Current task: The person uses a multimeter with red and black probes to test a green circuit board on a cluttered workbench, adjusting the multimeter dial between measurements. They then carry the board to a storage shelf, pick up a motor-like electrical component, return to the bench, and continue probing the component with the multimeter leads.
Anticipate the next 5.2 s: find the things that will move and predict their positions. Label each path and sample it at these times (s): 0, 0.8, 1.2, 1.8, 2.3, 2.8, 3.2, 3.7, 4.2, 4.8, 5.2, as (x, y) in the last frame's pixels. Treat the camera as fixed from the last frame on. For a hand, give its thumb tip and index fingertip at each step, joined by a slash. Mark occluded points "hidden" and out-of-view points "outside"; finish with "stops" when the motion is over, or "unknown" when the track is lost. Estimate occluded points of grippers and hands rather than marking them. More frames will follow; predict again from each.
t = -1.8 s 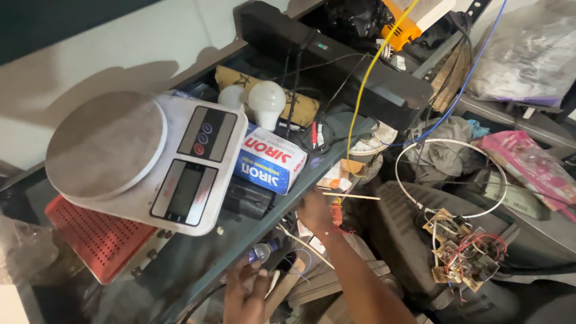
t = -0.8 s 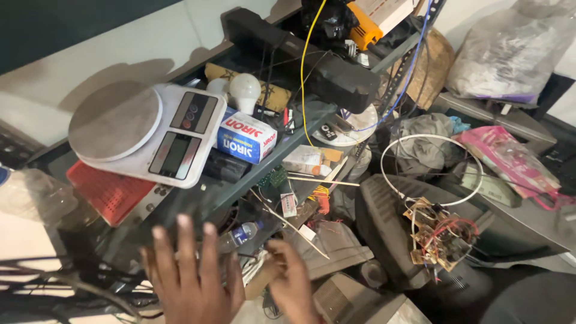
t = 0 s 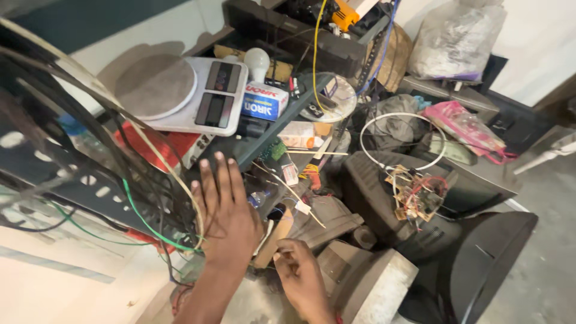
left hand: (246, 205)/(227, 161) (264, 202)/(239, 159) (289, 192)/(256, 150) (291, 187)/(255, 154) (289, 195)/(266, 172) (327, 227)/(300, 207) (343, 216)/(324, 195) (330, 193)/(322, 172) (314, 195)/(301, 173) (312, 199)/(299, 171) (316, 201)/(299, 172)
right hand: (277, 259)/(280, 246) (366, 231)/(364, 223) (400, 205)/(396, 197) (384, 205)/(381, 201) (360, 209)/(358, 205) (369, 204)/(366, 198) (365, 202)/(362, 196) (353, 203)/(349, 197) (347, 200)/(343, 194) (330, 188)/(326, 179) (314, 182)/(309, 166)

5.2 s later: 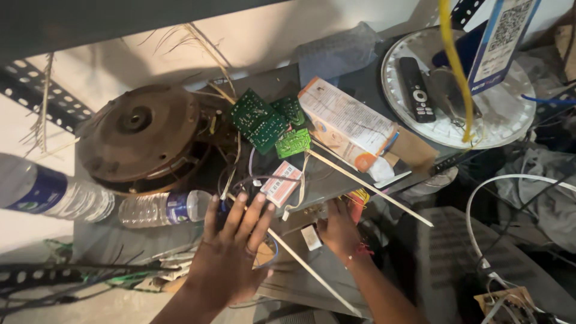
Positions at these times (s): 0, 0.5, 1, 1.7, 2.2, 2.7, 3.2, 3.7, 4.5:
motor-like copper coil assembly (deflection yoke): (317, 211) hidden hidden (355, 237) (407, 289) (467, 295) (456, 309) (432, 321) (401, 295)
small tangle of thin red wires: hidden hidden hidden hidden (353, 295) (361, 259) (355, 265) (333, 252) (326, 250)
left hand: (271, 270)/(271, 202) (276, 278)/(267, 203) (277, 275)/(267, 204) (274, 275)/(261, 203) (271, 277)/(258, 203) (266, 276)/(257, 210) (370, 282)/(364, 273) (337, 271)/(337, 265) (316, 248)/(322, 251)
right hand: (318, 219)/(326, 191) (301, 196)/(302, 184) (304, 203)/(317, 185) (344, 255)/(370, 232) (387, 307)/(433, 289) (444, 313)/(487, 297) (450, 323)/(466, 314) outside/(430, 312) (383, 317)/(421, 290)

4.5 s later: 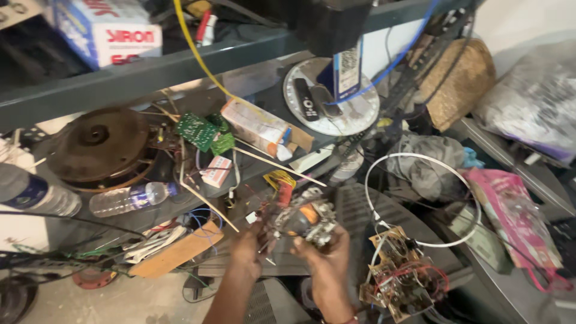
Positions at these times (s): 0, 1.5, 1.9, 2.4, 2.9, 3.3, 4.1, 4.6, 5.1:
motor-like copper coil assembly (deflection yoke): (305, 221) (380, 238) (376, 247) (366, 264) (384, 240) (340, 216) (301, 214) (298, 208) (290, 209)
small tangle of thin red wires: (267, 221) (249, 213) (258, 211) (270, 209) (281, 207) (275, 203) (271, 200) (262, 202) (267, 200)
left hand: (260, 220)/(265, 222) (249, 228)/(252, 224) (281, 229)/(281, 229) (278, 202)/(283, 202) (274, 203)/(275, 203) (277, 205)/(280, 208) (276, 208)/(277, 208) (263, 207)/(262, 206) (264, 216)/(263, 209)
right hand: (299, 240)/(322, 222) (371, 252)/(384, 236) (367, 270)/(387, 251) (363, 282)/(372, 263) (385, 250)/(384, 246) (331, 222)/(343, 211) (308, 216)/(298, 210) (308, 211)/(301, 206) (299, 211)/(292, 207)

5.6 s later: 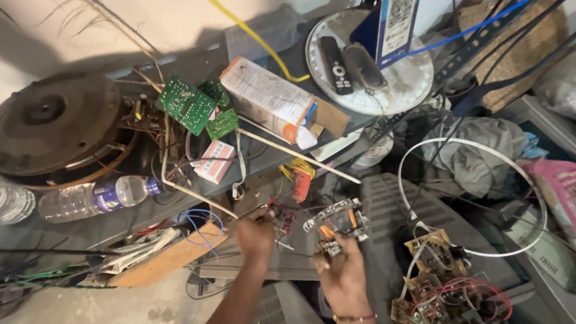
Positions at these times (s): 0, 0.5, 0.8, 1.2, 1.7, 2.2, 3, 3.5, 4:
motor-like copper coil assembly (deflection yoke): (337, 226) (375, 236) (356, 249) (310, 318) outside hidden hidden hidden hidden
small tangle of thin red wires: (281, 217) (289, 231) (297, 238) hidden hidden hidden hidden hidden hidden
left hand: (268, 215)/(266, 210) (278, 213)/(276, 210) (288, 213)/(295, 210) (254, 317)/(266, 266) outside unknown
right hand: (339, 236)/(336, 231) (372, 258)/(392, 236) (356, 272)/(380, 245) outside/(327, 283) outside unknown

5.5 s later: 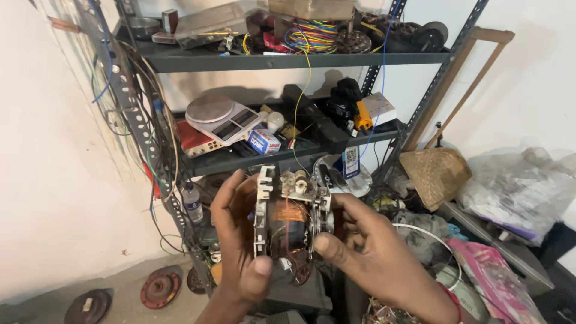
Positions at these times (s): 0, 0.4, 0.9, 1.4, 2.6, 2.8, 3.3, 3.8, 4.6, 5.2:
motor-like copper coil assembly (deflection yoke): (291, 216) (313, 230) (154, 293) outside hidden hidden hidden hidden hidden hidden
left hand: (265, 254)/(236, 174) (304, 289)/(254, 188) outside/(37, 278) outside unknown
right hand: (321, 242)/(316, 211) (348, 249)/(338, 202) (231, 288)/(202, 217) outside unknown

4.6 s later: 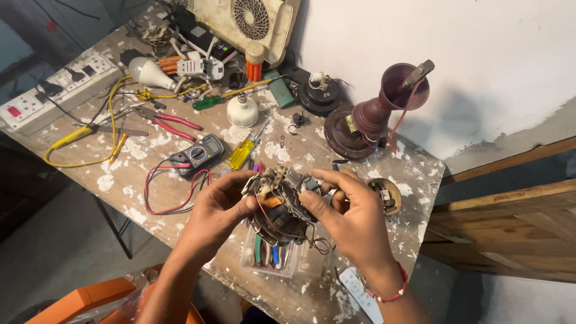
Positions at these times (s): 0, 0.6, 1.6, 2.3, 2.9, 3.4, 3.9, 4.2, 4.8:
motor-like copper coil assembly (deflection yoke): (284, 203) (287, 214) (186, 135) (197, 142) (207, 167) (220, 174) (215, 164) (206, 152) (163, 124)
left hand: (254, 200)/(257, 177) (243, 232)/(256, 175) (154, 108)/(192, 125) (162, 125)/(186, 122) (166, 156)/(193, 138) (199, 192)/(207, 148) (189, 201)/(204, 137) (179, 188)/(182, 127) (147, 149)/(134, 115)
right hand: (306, 199)/(313, 174) (325, 204)/(325, 184) (248, 142)/(248, 145) (270, 159)/(267, 163) (276, 183)/(274, 175) (267, 173)/(258, 168) (254, 160)/(256, 151) (241, 155)/(258, 137) (182, 152)/(199, 113)

